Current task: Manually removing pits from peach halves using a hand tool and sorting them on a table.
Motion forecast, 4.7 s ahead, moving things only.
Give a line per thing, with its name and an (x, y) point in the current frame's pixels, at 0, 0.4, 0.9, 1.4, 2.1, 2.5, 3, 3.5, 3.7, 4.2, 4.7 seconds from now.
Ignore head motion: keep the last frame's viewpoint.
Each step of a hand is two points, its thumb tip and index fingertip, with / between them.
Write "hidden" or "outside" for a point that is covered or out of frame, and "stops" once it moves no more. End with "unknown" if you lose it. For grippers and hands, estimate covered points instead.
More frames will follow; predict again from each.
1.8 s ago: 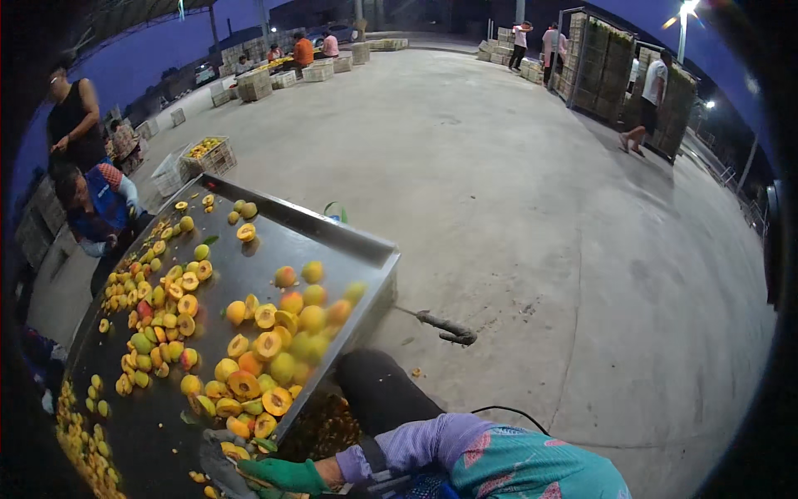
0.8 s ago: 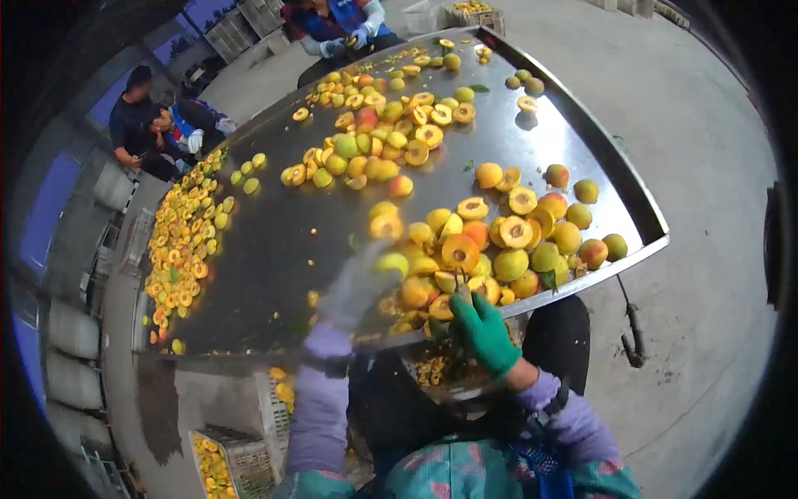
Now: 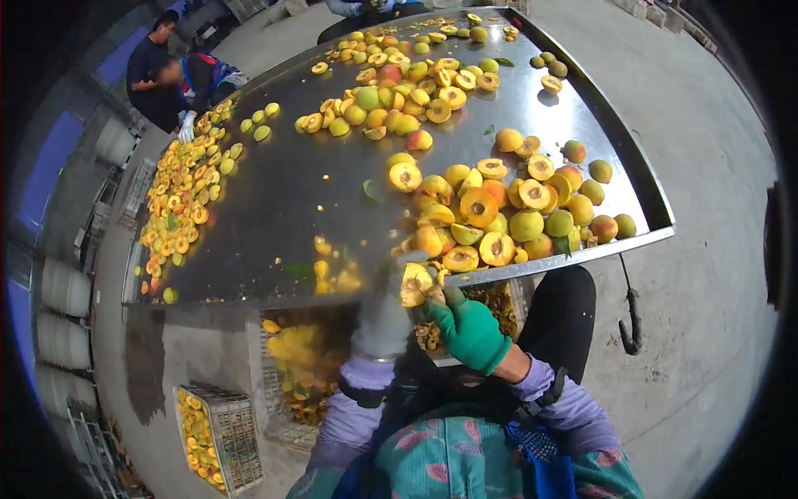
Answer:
wooden-handled pitting tool: (436, 297) (430, 304) (433, 304) (430, 332) (403, 344) (473, 350) (427, 293) (419, 304) stops
yellow peach half: (415, 284) (421, 282) (421, 280) (427, 273) (377, 295) hidden hidden hidden hidden hidden hidden
yellow peach half: (428, 241) (428, 241) (428, 241) (428, 241) (428, 241) (428, 241) (413, 265) (415, 280) stops
left hand: (420, 276)/(420, 259) (409, 266)/(421, 259) (403, 258)/(427, 257) (402, 251)/(418, 252) (360, 271)/(382, 274) (350, 281)/(339, 269) (410, 252)/(423, 238) (402, 257)/(417, 258) (405, 252)/(420, 258) (411, 253)/(424, 252) (401, 254)/(417, 256)
right hand: (429, 314)/(435, 296) (422, 316)/(418, 313) (430, 313)/(430, 301) (431, 300)/(417, 321) (399, 311)/(401, 344) (468, 312)/(449, 324) (425, 299)/(427, 294) (417, 310)/(414, 311) (413, 315)/(409, 310) (420, 317)/(415, 298) (406, 312)/(403, 298)

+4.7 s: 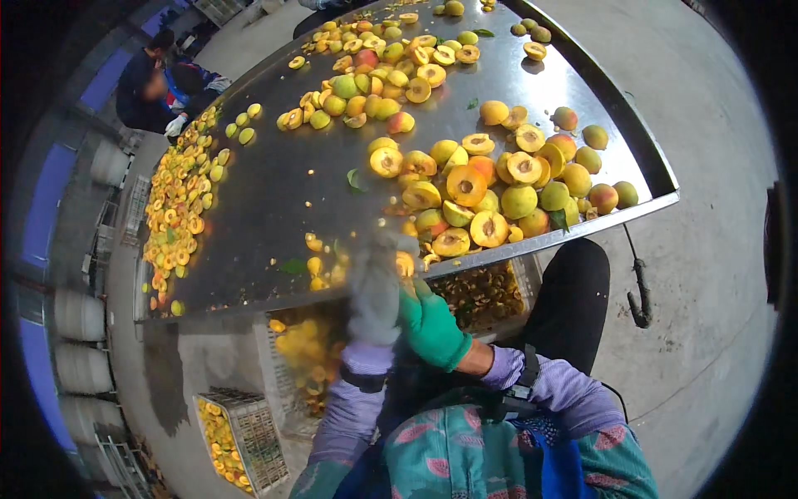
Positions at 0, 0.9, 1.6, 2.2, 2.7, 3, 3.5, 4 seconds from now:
wooden-handled pitting tool: (409, 289) (457, 328) (497, 240) (488, 249) (436, 278) (431, 285) (428, 320) (402, 329)
yellow peach half: (451, 242) (451, 242) (455, 234) (441, 215) (419, 261) (423, 262) (425, 260) (380, 279)
left hand: (386, 244)/(404, 244) (289, 284)/(285, 280) (459, 239)/(445, 224) (452, 226)/(445, 205) (412, 249)/(419, 232) (402, 243)/(421, 239) (390, 271)/(398, 230) (366, 263)/(371, 254)
right hand: (398, 303)/(395, 288) (448, 301)/(442, 326) (488, 260)/(490, 233) (478, 260)/(481, 254) (430, 295)/(432, 277) (426, 295)/(420, 292) (426, 278)/(416, 316) (394, 297)/(398, 333)

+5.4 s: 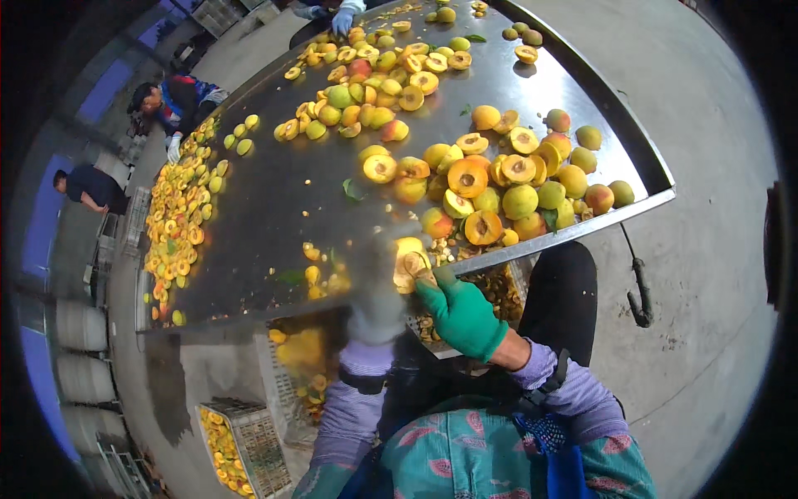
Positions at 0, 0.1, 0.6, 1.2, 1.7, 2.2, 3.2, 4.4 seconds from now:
wooden-handled pitting tool: (428, 277) (427, 277) (421, 321) (451, 345) (466, 265) (437, 266) hidden hidden
yellow peach half: (413, 170) (413, 170) (413, 170) (413, 170) (401, 224) (425, 250) hidden hidden
left hand: (401, 248)/(406, 231) (405, 251)/(412, 232) (400, 247)/(421, 240) (310, 306)/(305, 302) (414, 232)/(411, 201) (412, 241)/(421, 225) (544, 225)/(542, 207) (376, 151)/(370, 140)
right hand: (420, 293)/(423, 282) (420, 292)/(420, 283) (415, 285)/(400, 317) (436, 315)/(437, 345) (461, 270)/(458, 276) (432, 288)/(433, 267) (418, 278)/(424, 275) (486, 97)/(489, 110)

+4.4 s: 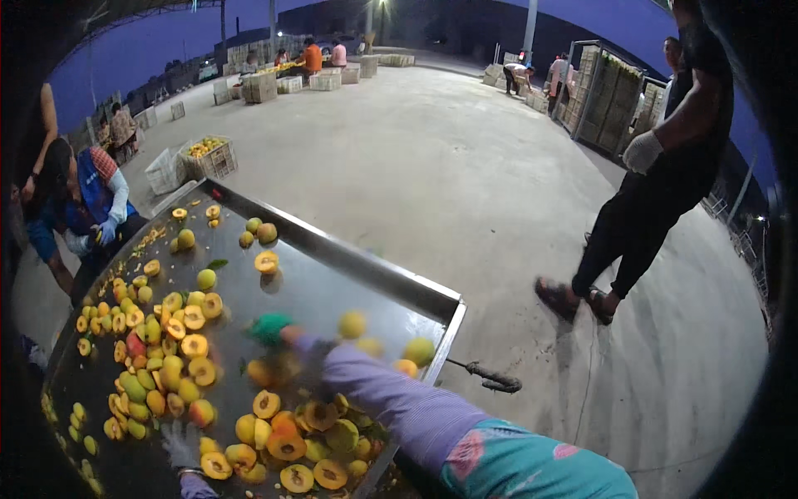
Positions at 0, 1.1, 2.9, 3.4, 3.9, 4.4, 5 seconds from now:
wooden-handled pitting tool: hidden (328, 470) outside outside outside outside outside
left hand: (191, 429)/(179, 419) outside/(228, 494) outside outside outside outside outside
right hand: (245, 332)/(254, 339) (326, 470)/(321, 471) outside outside outside outside outside

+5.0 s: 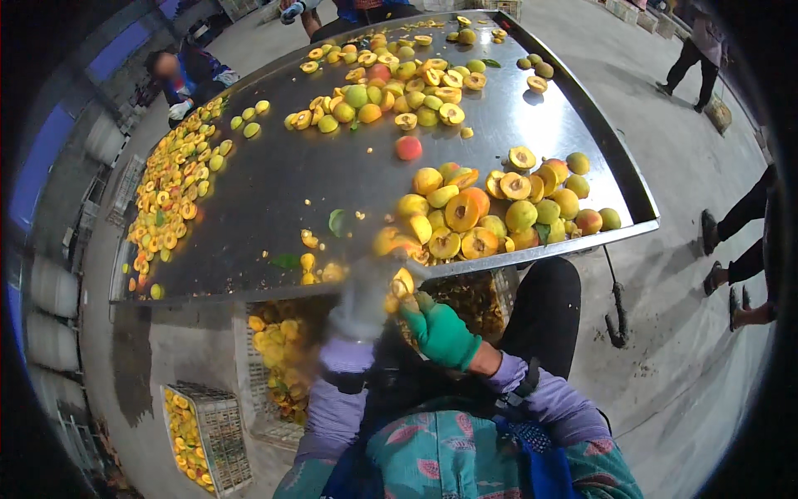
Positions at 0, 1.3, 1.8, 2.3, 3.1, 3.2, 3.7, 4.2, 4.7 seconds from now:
wooden-handled pitting tool: (409, 303) (411, 277) (530, 264) (676, 348) (675, 340) (665, 328) (464, 268) (414, 318) (443, 338)
yellow peach half: (399, 287) (453, 258) (551, 241) (700, 320) (707, 303) (699, 286) (490, 242) (411, 256) hidden
left hand: (400, 271)/(403, 261) (462, 251)/(452, 236) (555, 240)/(539, 213) (632, 301)/(641, 292) (649, 191)/(649, 171) (650, 145)/(638, 122) (489, 221)/(492, 217) (395, 242)/(400, 235) (265, 317)/(271, 313)
right hand: (405, 311)/(406, 301) (408, 280)/(387, 287) (530, 272)/(519, 254) (688, 343)/(667, 337) (689, 325)/(672, 322) (676, 322)/(663, 320) (476, 261)/(452, 285) (403, 280)/(400, 314) (430, 314)/(415, 328)

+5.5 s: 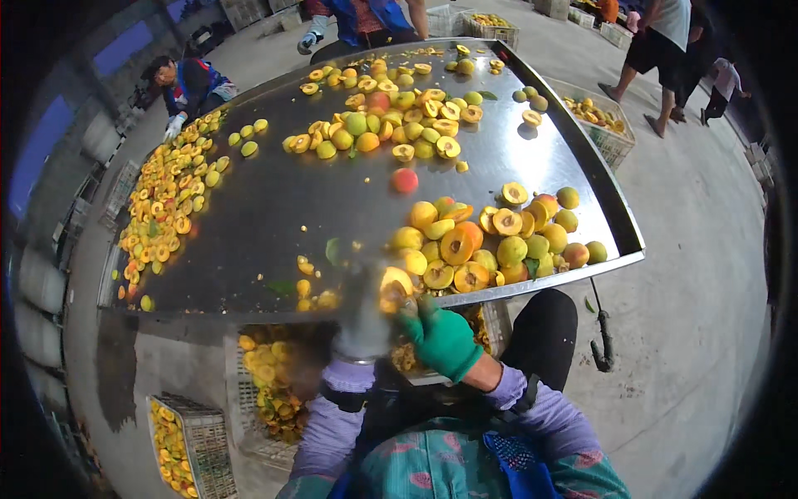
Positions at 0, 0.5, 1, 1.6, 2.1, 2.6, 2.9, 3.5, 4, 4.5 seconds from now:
wooden-handled pitting tool: (409, 307) (415, 313) (412, 315) (397, 285) (433, 265) (383, 309) (463, 376) hidden hidden hidden
yellow peach half: (394, 288) (404, 286) (409, 292) (403, 259) (448, 224) (387, 233) hidden hidden hidden hidden
left hand: (389, 286)/(382, 266) (395, 270)/(407, 255) (412, 292)/(414, 270) (406, 261)/(413, 247) (453, 216)/(450, 223) (357, 204)/(381, 221) (238, 343)/(227, 326) (245, 378)/(246, 384) (526, 329)/(517, 321) (609, 256)/(602, 267)
right hand: (404, 316)/(417, 307) (409, 321)/(427, 305) (404, 333)/(417, 319) (396, 283)/(389, 297) (430, 258)/(422, 278) (383, 277)/(364, 300) (460, 362)/(436, 378) (622, 470)/(616, 474) (699, 386)/(690, 389) (664, 191)/(665, 191)

